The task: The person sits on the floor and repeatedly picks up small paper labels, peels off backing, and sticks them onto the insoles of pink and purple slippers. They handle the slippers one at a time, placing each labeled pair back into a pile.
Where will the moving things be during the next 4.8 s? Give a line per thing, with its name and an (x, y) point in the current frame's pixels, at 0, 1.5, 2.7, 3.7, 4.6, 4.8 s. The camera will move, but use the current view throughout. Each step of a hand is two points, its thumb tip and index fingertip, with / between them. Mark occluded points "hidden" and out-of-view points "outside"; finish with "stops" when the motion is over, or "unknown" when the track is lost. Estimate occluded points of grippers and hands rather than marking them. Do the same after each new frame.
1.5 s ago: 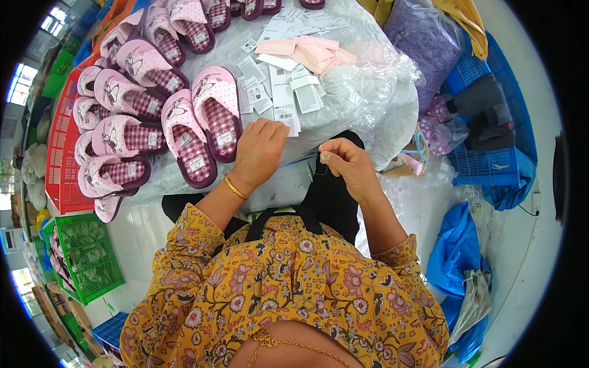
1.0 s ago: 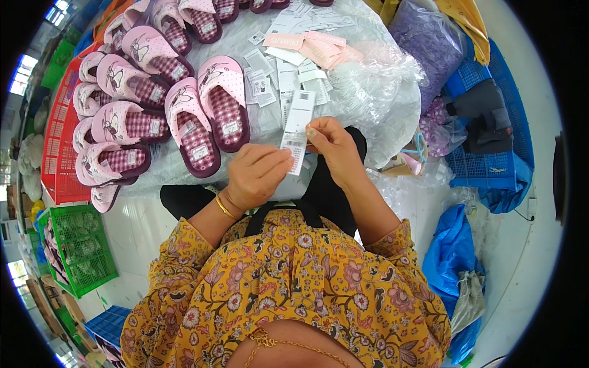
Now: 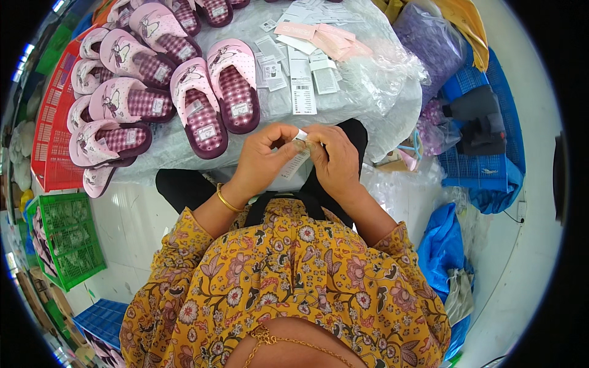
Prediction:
long white barcode label: (296, 158) (301, 156) (316, 151) (301, 142) (297, 101) (295, 101)
small white label: hidden hidden (264, 48) (258, 24) (290, 45) (293, 49)
left hand: (299, 145)/(299, 137) (299, 144)/(297, 147) (257, 55)/(251, 45) (245, 22)/(243, 20) (268, 44)/(259, 48) (276, 54)/(266, 59)
right hand: (308, 142)/(311, 135) (306, 158)/(309, 152) (323, 147)/(326, 141) (318, 138)/(320, 133) (292, 67)/(305, 44) (286, 65)/(299, 43)

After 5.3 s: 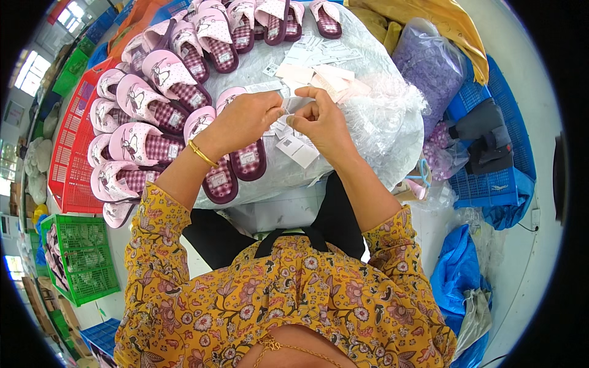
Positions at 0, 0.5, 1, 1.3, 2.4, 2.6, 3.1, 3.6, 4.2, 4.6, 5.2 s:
long white barcode label: (297, 150) (298, 151) (298, 152) (296, 152) (296, 143) (297, 142) (292, 141) (292, 145) (282, 183) (270, 225) (255, 196)
small white label: (294, 104) (295, 108) (294, 110) (291, 124) (291, 167) (300, 166) (295, 167) (293, 170) hidden hidden hidden
tiny QR code tag: (271, 69) (271, 69) (271, 69) (271, 69) (264, 65) (263, 65) (300, 103) (301, 107) (292, 165) (277, 206) hidden
left hand: (281, 112)/(274, 111) (282, 115)/(276, 112) (281, 116)/(276, 115) (283, 120)/(282, 126) (264, 73)/(264, 67) (260, 66)/(255, 65) (295, 99)/(292, 97) (294, 107)/(290, 105) (286, 164)/(285, 163) (267, 199)/(267, 198) (231, 136)/(233, 131)
right hand: (289, 120)/(298, 98) (289, 124)/(294, 102) (290, 125)/(294, 105) (288, 134)/(295, 120) (311, 142)/(309, 135) (308, 131)/(306, 123) (304, 120)/(310, 104) (305, 123)/(308, 113) (296, 173)/(299, 167) (286, 203)/(286, 194) (243, 144)/(246, 141)

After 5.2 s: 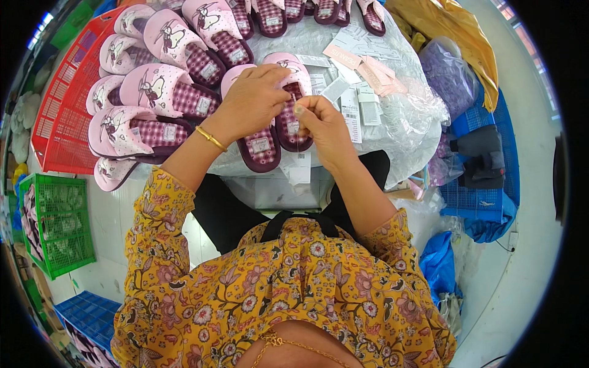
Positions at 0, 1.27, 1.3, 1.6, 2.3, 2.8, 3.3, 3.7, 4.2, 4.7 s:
pair of pink slippers: (271, 124) (268, 123) (268, 124) (267, 122) (263, 109) (261, 107) (260, 108) (258, 108) (258, 107) (264, 115)
left hand: (281, 102)/(283, 96) (268, 98)/(272, 95) (268, 98)/(272, 94) (272, 91)/(276, 84) (252, 118)/(264, 109) (255, 121)/(269, 106) (258, 120)/(270, 107) (259, 121)/(271, 106) (261, 114)/(269, 106) (255, 101)/(259, 97)
right hand: (296, 112)/(297, 110) (279, 107)/(289, 101) (279, 106)/(288, 100) (281, 100)/(283, 97) (272, 131)/(276, 114) (277, 125)/(281, 111) (279, 124)/(283, 110) (282, 121)/(283, 107) (277, 114)/(278, 106) (291, 150)/(296, 135)

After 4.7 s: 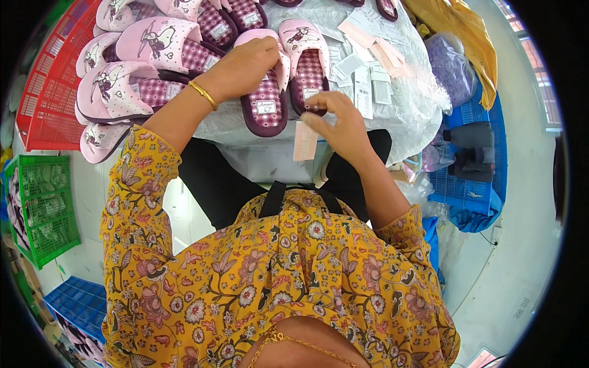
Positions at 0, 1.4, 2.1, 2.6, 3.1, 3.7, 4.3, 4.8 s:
pair of pink slippers: (283, 78) (297, 47) (297, 47) (297, 47) (297, 47) (297, 47) (314, 44) outside
long white barcode label: hidden (301, 128) (301, 134) (303, 137) (302, 137) (304, 127) (348, 121) outside
pink paper tag: (306, 141) (314, 114) (311, 118) (312, 119) (310, 119) (319, 107) (354, 113) hidden
left hand: (269, 65)/(273, 62) (299, 88)/(306, 83) (299, 92)/(305, 82) (301, 94)/(306, 86) (300, 97)/(301, 91) (257, 67)/(258, 60) (240, 81)/(237, 74) (244, 87)/(240, 78)
right hand: (305, 118)/(312, 103) (313, 94)/(321, 79) (309, 97)/(317, 84) (309, 99)/(317, 85) (314, 100)/(317, 88) (315, 86)/(321, 66) (325, 60)/(324, 46) outside

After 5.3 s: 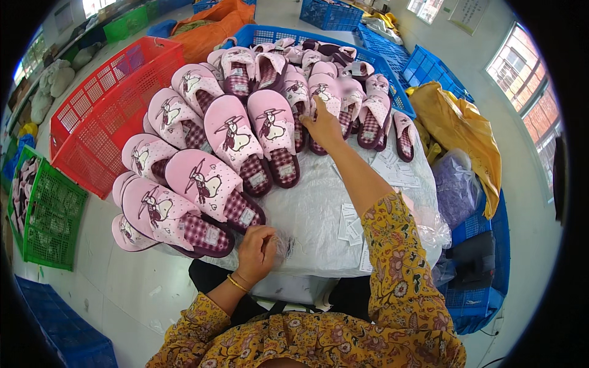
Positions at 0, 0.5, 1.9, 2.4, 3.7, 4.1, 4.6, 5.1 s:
pair of pink slippers: (333, 103) (345, 115) (313, 222) stops
pink paper tag: hidden hidden (374, 182) (391, 175) (423, 236) (424, 237) (420, 266) (418, 270)
left hand: (274, 239)/(272, 230) (275, 237)/(273, 230) (265, 239)/(259, 224) (343, 215)/(343, 193) (413, 227)/(410, 229) (412, 229)/(410, 230) (403, 264)/(403, 256) (401, 270)/(404, 261)
right hand: (303, 118)/(318, 98) (351, 109)/(354, 97) (373, 184)/(378, 183) (392, 177)/(392, 178) (394, 264)/(396, 262) (388, 322)/(393, 318) (404, 269)/(414, 253) (404, 271)/(407, 260)

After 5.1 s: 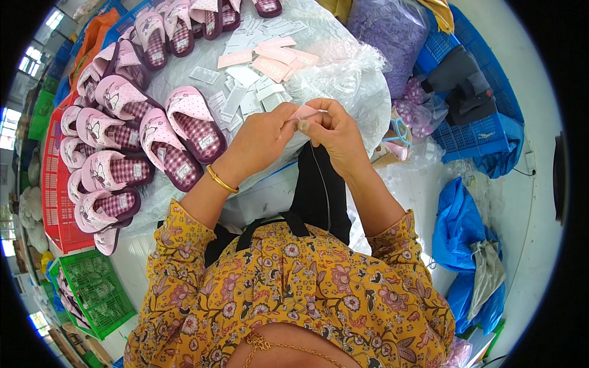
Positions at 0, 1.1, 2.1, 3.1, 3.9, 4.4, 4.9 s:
thin plastic tag string: (322, 179) (285, 164) (292, 170) (276, 145) hidden hidden hidden
long white barcode label: (255, 121) (255, 121) (253, 129) (243, 133) (236, 143) (254, 136) (243, 160)
left hand: (295, 124)/(298, 113) (270, 162)/(267, 142) (250, 159)/(252, 151) (249, 163)/(235, 167) (262, 180)/(233, 180) (252, 165)/(231, 150) (244, 162)/(246, 156)
right hand: (303, 124)/(306, 109) (296, 168)/(295, 163) (292, 163)/(290, 159) (277, 147)/(276, 144) (266, 142)/(270, 140) (265, 129)/(267, 127) (261, 152)/(258, 145)

